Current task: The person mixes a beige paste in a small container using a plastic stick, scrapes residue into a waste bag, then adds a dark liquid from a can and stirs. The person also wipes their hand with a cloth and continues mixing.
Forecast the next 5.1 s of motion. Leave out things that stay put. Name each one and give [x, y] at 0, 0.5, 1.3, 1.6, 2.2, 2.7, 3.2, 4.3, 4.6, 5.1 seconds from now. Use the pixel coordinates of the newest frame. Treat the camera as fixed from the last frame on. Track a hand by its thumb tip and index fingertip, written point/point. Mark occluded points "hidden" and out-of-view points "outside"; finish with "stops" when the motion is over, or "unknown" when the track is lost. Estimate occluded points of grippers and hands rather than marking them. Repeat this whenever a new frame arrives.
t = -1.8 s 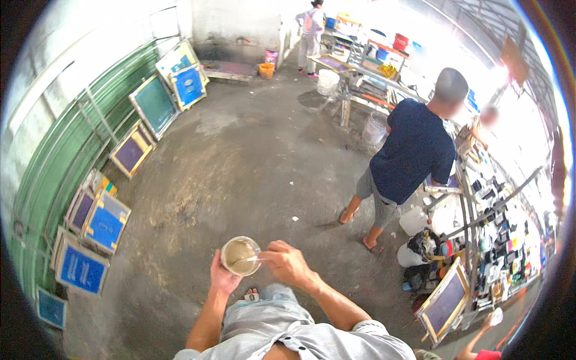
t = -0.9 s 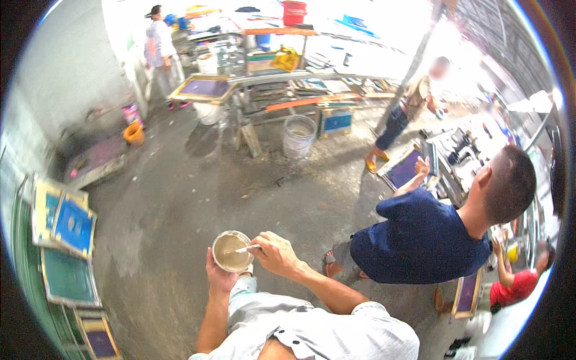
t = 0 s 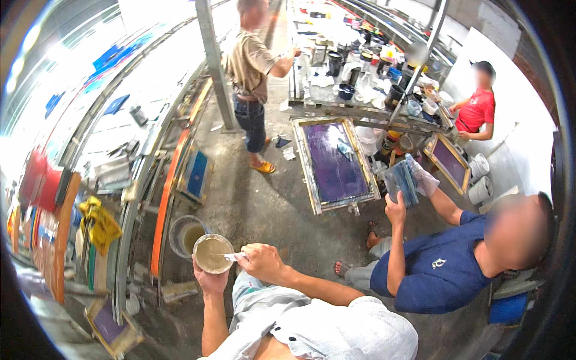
small clear cup of beige paste: [213, 254] [211, 147] [210, 99] [207, 85] [230, 52] [275, 43] [303, 56] stops
white plastic stirring stick: [233, 256] [217, 144] [215, 105] [212, 88] [234, 54] [278, 44] [299, 55] stops
rectangular metal can: hidden [319, 55] [319, 55] [319, 55] [319, 55] [319, 55] [319, 55] [316, 55] [308, 39] [298, 31]
left hand: [192, 255]/[207, 242] [201, 150]/[217, 146] [203, 105]/[213, 102] [200, 91]/[211, 89] [223, 59]/[231, 58] [272, 49]/[279, 50] [306, 61]/[307, 64] [304, 54]/[304, 55] [311, 38]/[313, 39] [305, 37]/[307, 36]
right hand: [237, 256]/[246, 257] [221, 156]/[234, 170] [245, 110]/[249, 119] [233, 105]/[237, 109] [232, 88]/[234, 93] [253, 87]/[252, 90] [273, 78]/[273, 82] [311, 66]/[316, 71] [299, 53]/[306, 54] [288, 44]/[295, 44]

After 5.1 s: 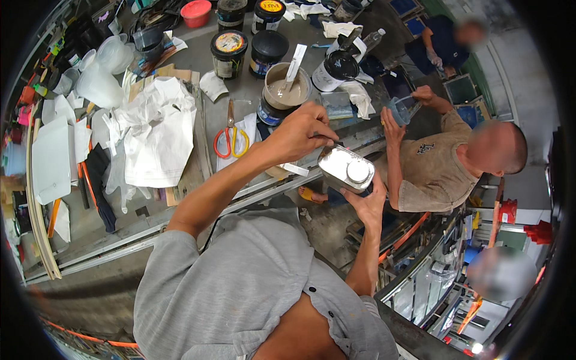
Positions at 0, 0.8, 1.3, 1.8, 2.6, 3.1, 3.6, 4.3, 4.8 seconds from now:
rectangular metal can: [347, 169] [321, 164] [313, 146] [305, 141] [297, 148] [294, 150] [306, 144] stops
left hand: [329, 146]/[335, 138] [239, 133]/[238, 131] [232, 165]/[232, 164] [226, 162]/[226, 161] [232, 163]/[234, 162] stops
right hand: [345, 189]/[360, 166] [353, 181]/[352, 137] [349, 148]/[332, 113] [338, 140]/[319, 105] [339, 149]/[321, 119] [337, 150]/[323, 123] [343, 148]/[332, 114] [348, 146]/[336, 113] [342, 145]/[332, 113]

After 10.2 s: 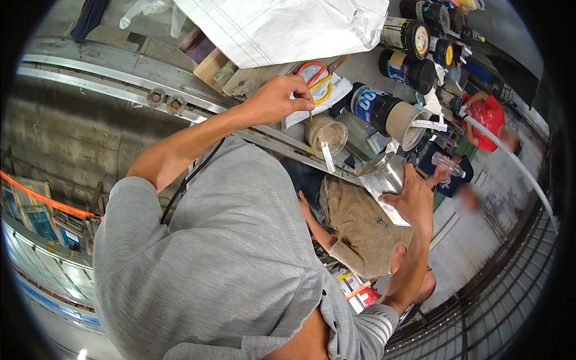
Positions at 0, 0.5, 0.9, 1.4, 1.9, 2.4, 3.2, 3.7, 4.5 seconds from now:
rectangular metal can: [383, 183] [378, 176] [362, 165] [363, 160] [365, 165] stops
right hand: [386, 198]/[404, 177] [380, 193]/[397, 167] [367, 185]/[382, 160] [367, 179]/[382, 152] [369, 181]/[384, 161] stops

